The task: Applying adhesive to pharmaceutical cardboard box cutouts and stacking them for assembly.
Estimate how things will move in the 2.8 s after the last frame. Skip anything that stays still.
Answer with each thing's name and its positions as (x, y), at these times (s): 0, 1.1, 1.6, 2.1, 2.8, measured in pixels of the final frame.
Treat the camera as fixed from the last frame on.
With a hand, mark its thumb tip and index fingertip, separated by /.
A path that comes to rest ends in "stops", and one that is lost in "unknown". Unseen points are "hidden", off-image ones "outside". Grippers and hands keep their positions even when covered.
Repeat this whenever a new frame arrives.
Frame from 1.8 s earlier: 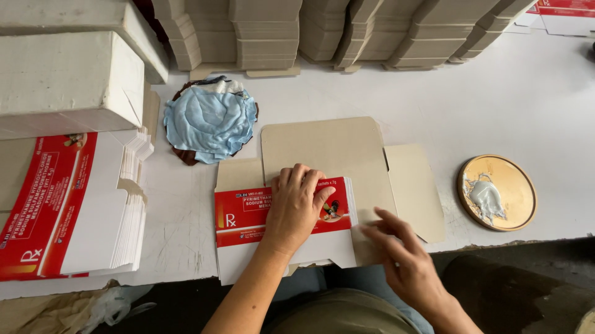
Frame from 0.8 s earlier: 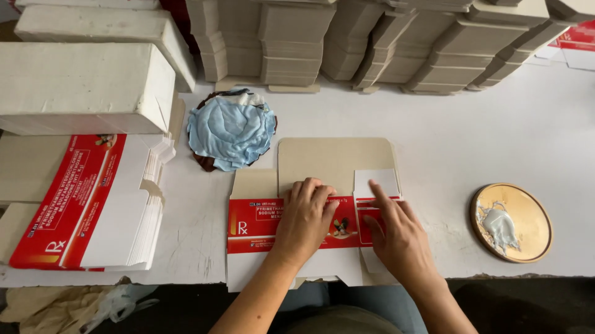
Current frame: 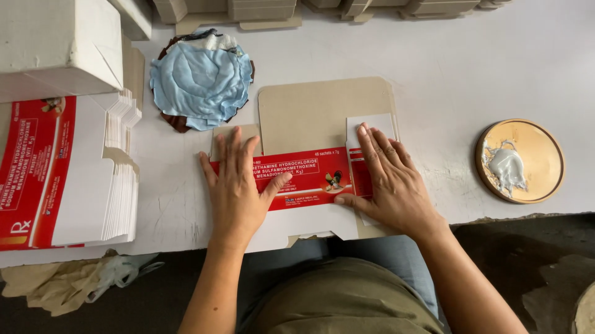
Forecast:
red and white carton blank: (311, 165) (298, 173) (305, 173) (314, 159) (311, 154)
right hand: (334, 204)/(365, 130) (349, 175)/(363, 129) (357, 175)/(368, 130) (360, 170)/(373, 125) (367, 169)/(381, 124)

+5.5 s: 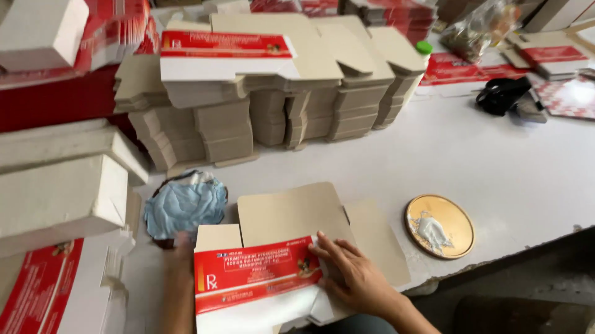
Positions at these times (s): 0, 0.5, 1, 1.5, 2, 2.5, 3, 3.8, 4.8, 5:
red and white carton blank: (297, 258) (298, 260) (297, 257) (285, 269) (290, 265) (293, 261) (299, 264) (300, 264) (299, 261) (287, 262)
left hand: (162, 322)/(158, 299) (247, 279)/(222, 254) (254, 282)/(227, 253) (292, 249)/(285, 234) (299, 248)/(288, 243) (303, 245)/(292, 243) (303, 252)/(296, 239) stops
right hand: (320, 283)/(321, 233) (318, 288)/(316, 236) (316, 292)/(316, 231) (345, 274)/(356, 232) (428, 263)/(434, 242) (424, 260)/(432, 239) (332, 259)/(316, 240) (346, 294)/(321, 272) (401, 272)/(414, 240) (373, 284)/(380, 243)

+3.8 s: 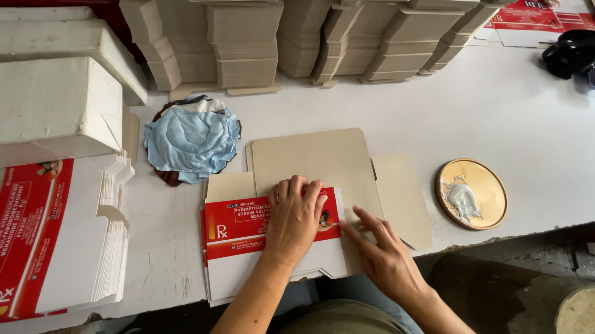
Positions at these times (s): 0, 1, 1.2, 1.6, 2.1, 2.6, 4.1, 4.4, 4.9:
red and white carton blank: (313, 210) (317, 206) (309, 205) (300, 201) (297, 208) (300, 198) (298, 202) (296, 210) (297, 198)
left hand: (326, 198)/(319, 185) (327, 196)/(319, 186) (323, 200)/(316, 185) (318, 196)/(310, 181) (253, 209)/(241, 193) (277, 215)/(247, 191) (344, 215)/(328, 179) (343, 222)/(324, 184) (343, 215)/(321, 180)
right hand: (365, 247)/(344, 224) (430, 234)/(452, 203) (406, 245)/(424, 203) (350, 211)/(337, 174) (342, 210)/(345, 174) (323, 237)/(348, 164) (346, 200)/(353, 162) (347, 97)/(357, 28) outside

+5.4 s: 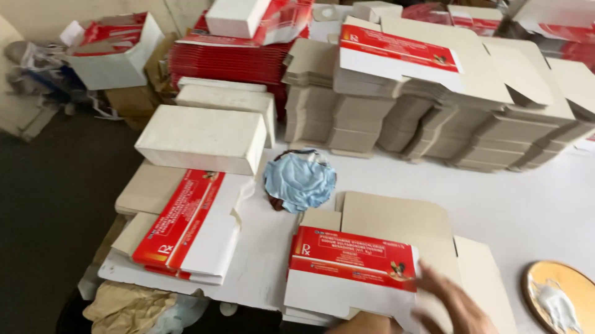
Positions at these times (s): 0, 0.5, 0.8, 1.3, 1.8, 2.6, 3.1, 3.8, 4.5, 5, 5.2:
red and white carton blank: (412, 186) (400, 278) (404, 279) (403, 268) (401, 266) (397, 275) (398, 277) (401, 277) (395, 283) (394, 281) (392, 279)
left hand: (412, 323)/(404, 292) (310, 269)/(316, 249) (314, 254)/(316, 231) (357, 281)/(339, 244) (357, 286)/(340, 245) (407, 273)/(397, 262) (407, 274)/(396, 262) (411, 274)/(401, 261) (406, 276)/(395, 265) stops

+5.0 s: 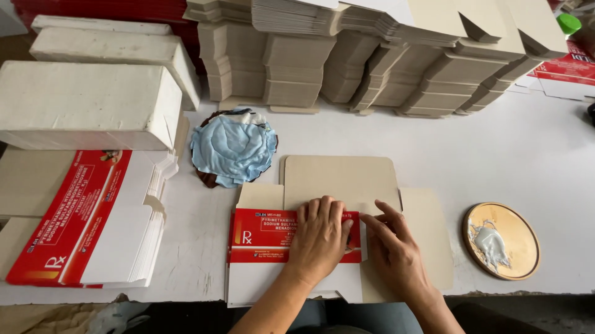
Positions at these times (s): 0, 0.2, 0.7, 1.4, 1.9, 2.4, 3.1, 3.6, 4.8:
red and white carton blank: (338, 230) (337, 228) (338, 228) (337, 229) (337, 230) (337, 228) (318, 230) (331, 226) (328, 226)
left hand: (350, 222)/(340, 211) (350, 221)/(341, 210) (351, 220)/(341, 211) (349, 219)/(338, 211) (350, 219)/(339, 211) (348, 220)/(340, 212) (344, 221)/(337, 202) (304, 223)/(294, 205) (305, 231)/(289, 194)
right hand: (373, 232)/(364, 215) (372, 232)/(362, 214) (377, 256)/(365, 236) (379, 275)/(365, 258) (382, 276)/(371, 262) (441, 261)/(463, 231) (372, 242)/(371, 205) (374, 237)/(379, 202) (365, 246)/(378, 200)

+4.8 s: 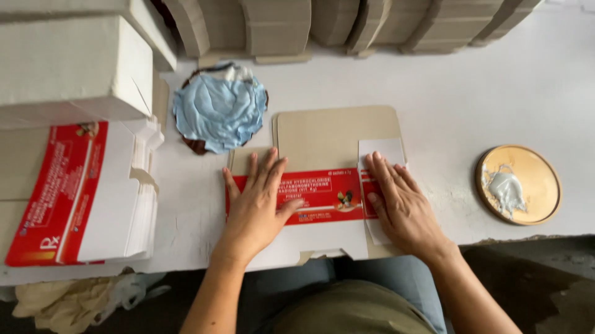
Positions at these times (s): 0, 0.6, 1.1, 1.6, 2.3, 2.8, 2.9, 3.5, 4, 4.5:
red and white carton blank: (324, 186) (322, 191) (323, 191) (323, 194) (318, 211) hidden hidden hidden hidden hidden
red and white carton blank: outside outside outside outside (371, 70) (349, 175) (347, 176) (341, 186) (340, 180) (336, 183)
light blue cloth pad: (219, 108) (320, 186) (319, 229) (221, 83) stops
left hand: (299, 192)/(280, 155) (344, 193)/(357, 165) (335, 227)/(344, 209) (368, 214)/(355, 166) (367, 220)/(347, 174) (241, 236)/(236, 209) (222, 210)/(218, 185) (287, 194)/(263, 159) (295, 190)/(269, 153) (355, 170)/(348, 155)
right hand: (364, 204)/(378, 154) (374, 200)/(379, 158) (371, 198)/(375, 160) (371, 183)/(377, 129) (417, 133)/(404, 108) (376, 198)/(388, 152) (366, 202)/(376, 158) (356, 226)/(372, 166) (355, 223)/(372, 162) (441, 204)/(484, 174)

